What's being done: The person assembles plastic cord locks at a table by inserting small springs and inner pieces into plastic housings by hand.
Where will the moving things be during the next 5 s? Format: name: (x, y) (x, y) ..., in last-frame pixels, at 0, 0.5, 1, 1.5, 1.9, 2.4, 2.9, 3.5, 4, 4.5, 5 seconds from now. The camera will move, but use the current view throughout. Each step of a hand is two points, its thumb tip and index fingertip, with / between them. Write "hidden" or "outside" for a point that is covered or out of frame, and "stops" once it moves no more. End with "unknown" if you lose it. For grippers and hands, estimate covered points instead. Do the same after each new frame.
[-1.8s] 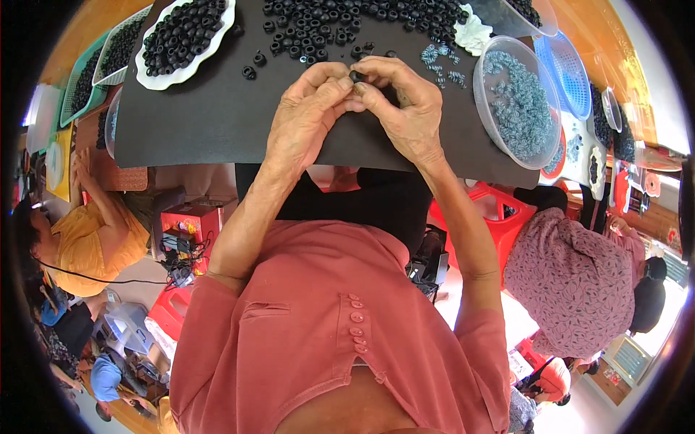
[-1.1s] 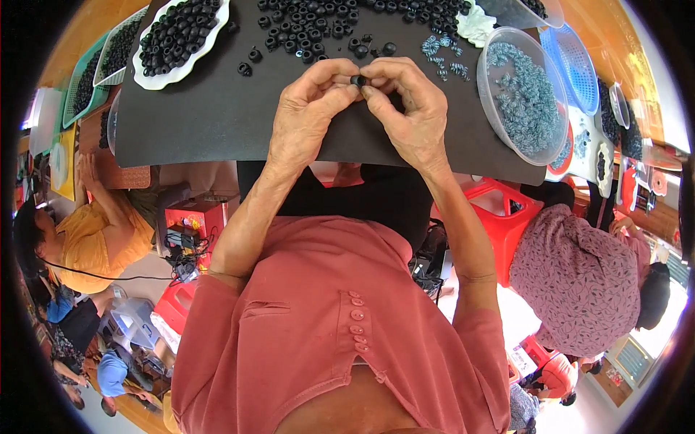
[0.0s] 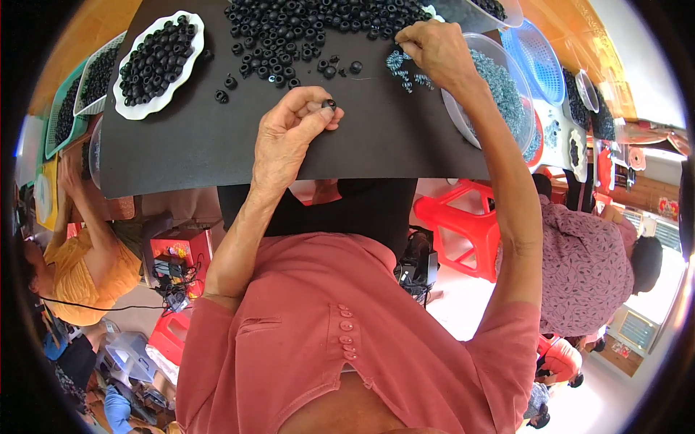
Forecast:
small black cord lock plunger: hidden (340, 72) (340, 72) (340, 72) (338, 67) (325, 97) (324, 96) (329, 98) hidden hidden hidden
left hand: (327, 111)/(330, 98) (323, 106)/(330, 92) (322, 104)/(329, 96) (315, 105)/(324, 97) (316, 105)/(325, 96) (318, 105)/(326, 94) (319, 106)/(327, 98) (321, 105)/(327, 97) (320, 100)/(328, 93) (311, 99)/(322, 93) (316, 118)/(322, 108)
right hand: (407, 41)/(402, 35) (384, 45)/(381, 36) (332, 98)/(326, 91) (359, 89)/(360, 84) (348, 68)/(340, 55) (334, 94)/(324, 91) (333, 99)/(324, 89) (336, 108)/(330, 87) (332, 106)/(328, 83) (327, 109)/(327, 87) outside

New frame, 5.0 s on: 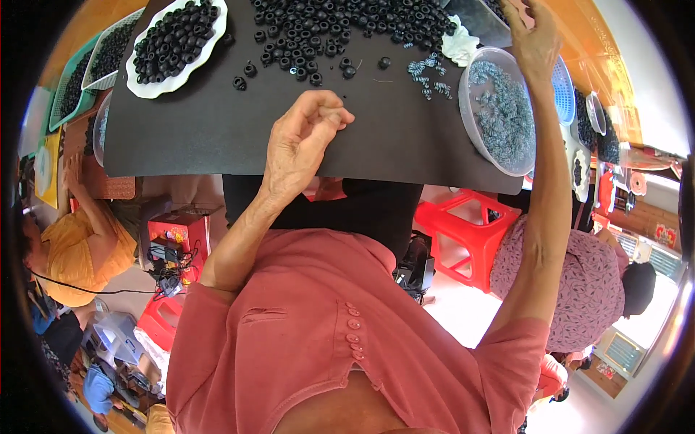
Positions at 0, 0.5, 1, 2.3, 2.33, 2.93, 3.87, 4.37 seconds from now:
black cord lock housing: hidden hidden hidden (365, 57) (365, 57) (359, 60) (345, 104) (341, 101)
left hand: (334, 116)/(341, 107) (335, 119)/(342, 112) (335, 118)/(342, 111) (332, 118)/(340, 110) (331, 117)/(341, 110) (334, 116)/(342, 109) (343, 110)/(351, 101) (343, 109)/(350, 96)
right hand: (511, 4)/outside (383, 34)/(375, 27) (413, 24)/(404, 19) (385, 46)/(382, 38) (379, 48)/(376, 40) (364, 62)/(359, 48) (357, 104)/(351, 95) (392, 39)/(391, 29)

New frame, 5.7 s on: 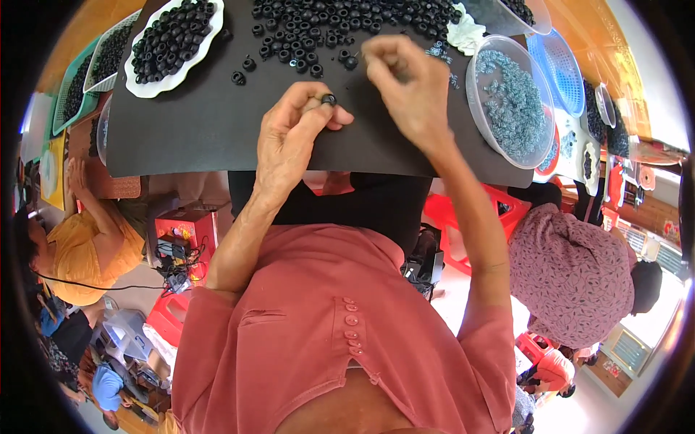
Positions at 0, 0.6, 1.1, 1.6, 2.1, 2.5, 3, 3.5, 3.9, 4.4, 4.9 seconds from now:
black cord lock housing: (328, 100) (329, 97) (344, 99) (351, 95) (356, 95) (358, 95) (358, 95) (359, 96) hidden hidden hidden
small black cord lock plunger: hidden (354, 74) (353, 95) (356, 92) (362, 91) hidden hidden hidden hidden hidden hidden
left hand: (325, 106)/(336, 100) (329, 105)/(338, 96) (343, 107)/(349, 98) (345, 101)/(354, 92) (351, 101)/(361, 95) (350, 98)/(361, 91) (344, 98)/(357, 96) (332, 89)/(349, 90) (330, 99)/(340, 96) (335, 106)/(346, 101) (334, 105)/(345, 100)
right hand: (368, 64)/(367, 57) (364, 75)/(352, 64) (366, 96)/(356, 84) (367, 97)/(357, 86) (366, 100)/(361, 85) (366, 110)/(363, 85) (353, 112)/(354, 90) (355, 106)/(360, 83) (484, 6)/outside (419, 36)/(419, 29) (400, 47)/(396, 32)

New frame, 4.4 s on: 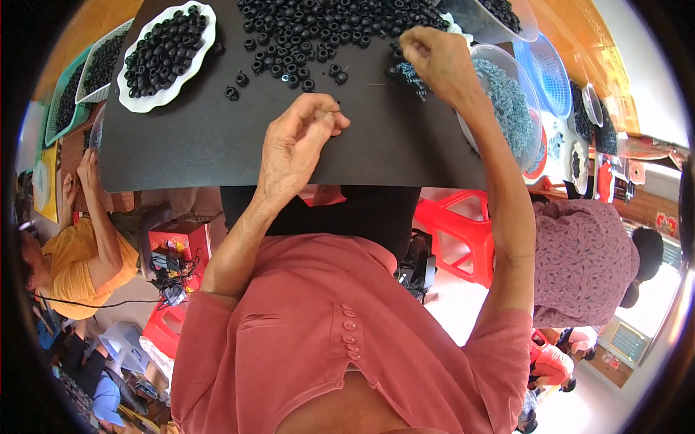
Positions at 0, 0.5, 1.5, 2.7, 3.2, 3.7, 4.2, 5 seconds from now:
black cord lock housing: (397, 56) (389, 53) (352, 114) (333, 110) (228, 102) (219, 96) (217, 95) (256, 77)
left hand: (327, 117)/(337, 112) (326, 117)/(336, 111) (337, 121)/(342, 103) (326, 112)/(332, 100) (229, 107)/(234, 91) (223, 103)/(226, 88) (221, 97)/(226, 87) (257, 79)/(266, 67)
right hand: (407, 45)/(406, 38) (388, 57)/(384, 43) (352, 111)/(351, 110) (348, 94)/(345, 80) (328, 94)/(322, 82) (280, 109)/(275, 94) (294, 110)/(283, 102) (309, 142)/(302, 124)

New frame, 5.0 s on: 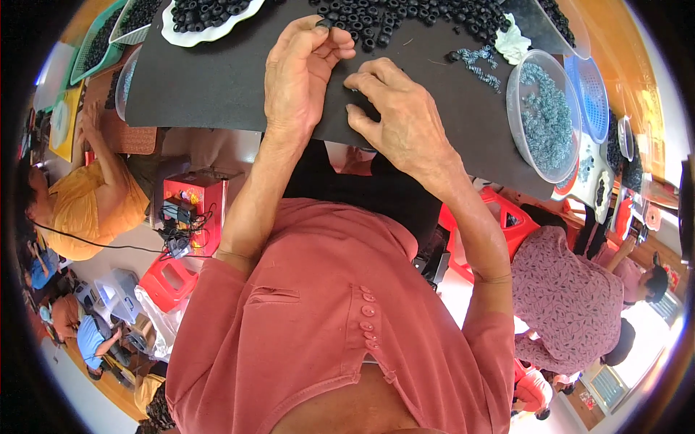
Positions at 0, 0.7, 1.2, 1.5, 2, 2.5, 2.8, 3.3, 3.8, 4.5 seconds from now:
black cord lock housing: (324, 24) (388, 71) (397, 75) (397, 73) (396, 73) (397, 73) (398, 75) (391, 69) (397, 78) (393, 72)
small pale blue spring: hidden (420, 59) (414, 74) (413, 73) (413, 74) (412, 75) hidden hidden hidden hidden
left hand: (316, 32)/(327, 23) (384, 79)/(388, 65) (394, 87)/(399, 75) (392, 87)/(397, 75) (394, 85)/(399, 74) (395, 81)/(399, 70) (397, 82)/(400, 71) (388, 77)/(394, 67) (394, 86)/(401, 76) (390, 80)/(397, 69)
right hand: (358, 108)/(354, 87) (413, 62)/(409, 51) (411, 72)/(408, 64) (410, 74)/(409, 64) (408, 73)/(409, 66) (409, 80)/(410, 71) (409, 77)/(408, 68) (403, 79)/(403, 73) (456, 29)/(457, 23) (415, 65)/(405, 51)

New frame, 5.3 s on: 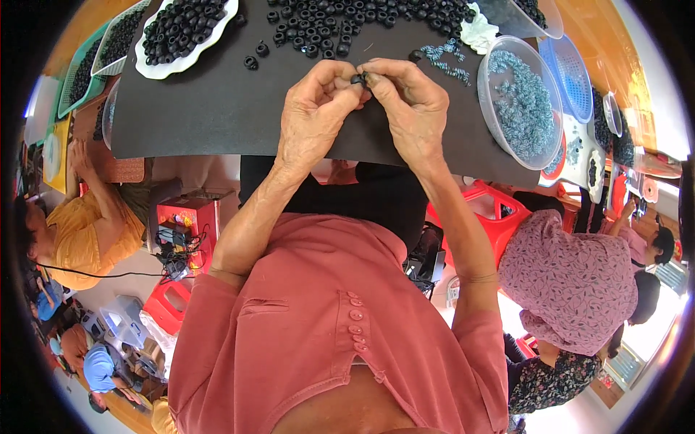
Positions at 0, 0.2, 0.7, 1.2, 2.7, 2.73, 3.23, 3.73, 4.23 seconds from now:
black cord lock housing: (357, 79) (359, 79) (360, 80) (365, 81) (367, 69) (369, 69) (369, 71) (367, 68) (373, 76)
left hand: (358, 89)/(360, 80) (359, 91)/(361, 81) (357, 91)/(361, 81) (352, 78)/(368, 79) (359, 69)/(378, 76) (358, 68)/(377, 76) (363, 78)/(356, 82) (358, 72)/(364, 75) (359, 70)/(379, 77)
right hand: (373, 78)/(367, 69) (375, 79)/(369, 69) (372, 84)/(366, 68) (365, 96)/(366, 66) (373, 81)/(371, 57) (375, 79)/(371, 57) (377, 74)/(375, 62) (372, 79)/(370, 56) (367, 90)/(371, 63)

